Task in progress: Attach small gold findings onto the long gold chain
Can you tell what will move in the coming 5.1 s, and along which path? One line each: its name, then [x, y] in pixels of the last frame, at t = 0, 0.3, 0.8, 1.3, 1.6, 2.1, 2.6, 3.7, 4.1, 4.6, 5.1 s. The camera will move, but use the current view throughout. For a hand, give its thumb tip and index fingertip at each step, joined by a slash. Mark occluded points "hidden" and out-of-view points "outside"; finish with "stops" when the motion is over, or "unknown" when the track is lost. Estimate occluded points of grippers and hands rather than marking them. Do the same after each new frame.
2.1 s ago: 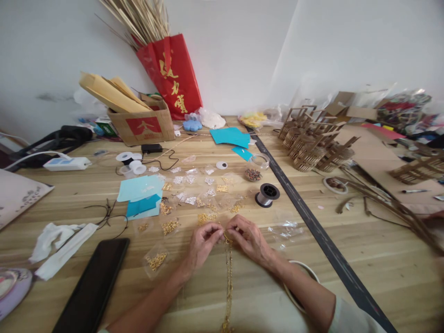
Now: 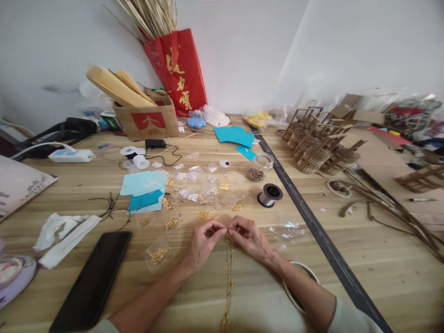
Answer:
left hand: [227, 230]/[225, 232] [227, 229]/[226, 233] [228, 228]/[229, 232] [226, 228]/[227, 231] [226, 228]/[228, 231] [226, 227]/[226, 231] [226, 227]/[226, 231] [203, 229]/[205, 233] [204, 230]/[206, 236] [212, 225]/[213, 229] [226, 228]/[222, 229]
right hand: [229, 231]/[230, 235] [231, 227]/[231, 231] [231, 230]/[231, 228] [234, 227]/[232, 226] [231, 231]/[229, 230] [230, 229]/[230, 233] stops

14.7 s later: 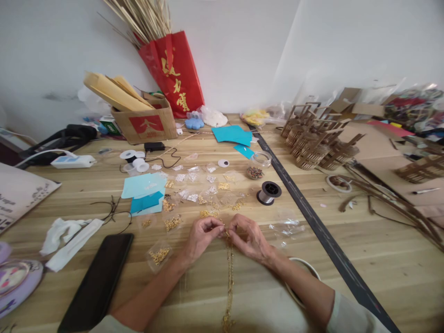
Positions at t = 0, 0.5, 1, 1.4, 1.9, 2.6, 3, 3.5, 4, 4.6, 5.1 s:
left hand: [226, 228]/[223, 230] [225, 228]/[224, 230] [225, 228]/[223, 230] [226, 229]/[224, 231] [226, 230]/[225, 232] [225, 228]/[224, 234] [225, 229]/[224, 236] [229, 231]/[226, 239] [229, 230]/[227, 238] [228, 227]/[225, 234] [222, 222]/[223, 224]
right hand: [229, 232]/[231, 235] [229, 231]/[232, 235] [229, 231]/[232, 235] [229, 231]/[232, 235] [229, 229]/[231, 234] [228, 231]/[227, 233] [228, 234]/[226, 236] [235, 226]/[233, 226] [238, 223]/[236, 223] [232, 231]/[230, 232] [237, 221]/[236, 224]

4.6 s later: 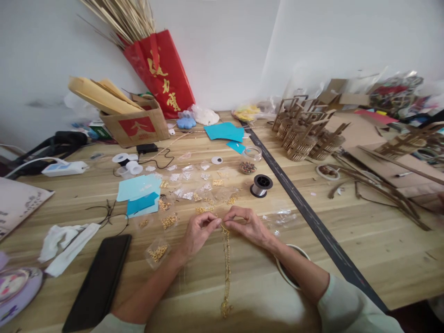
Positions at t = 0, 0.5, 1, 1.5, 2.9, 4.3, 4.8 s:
left hand: [221, 221]/[220, 227] [217, 216]/[218, 218] [216, 216]/[218, 217] [221, 215]/[220, 218] [225, 208]/[223, 210] [226, 209]/[225, 209] [227, 207]/[227, 207]
right hand: [226, 223]/[224, 225] [230, 214]/[230, 217] [230, 213]/[231, 217] [232, 212]/[232, 215] [233, 211]/[230, 212] [231, 212]/[233, 213] [226, 219]/[223, 219]

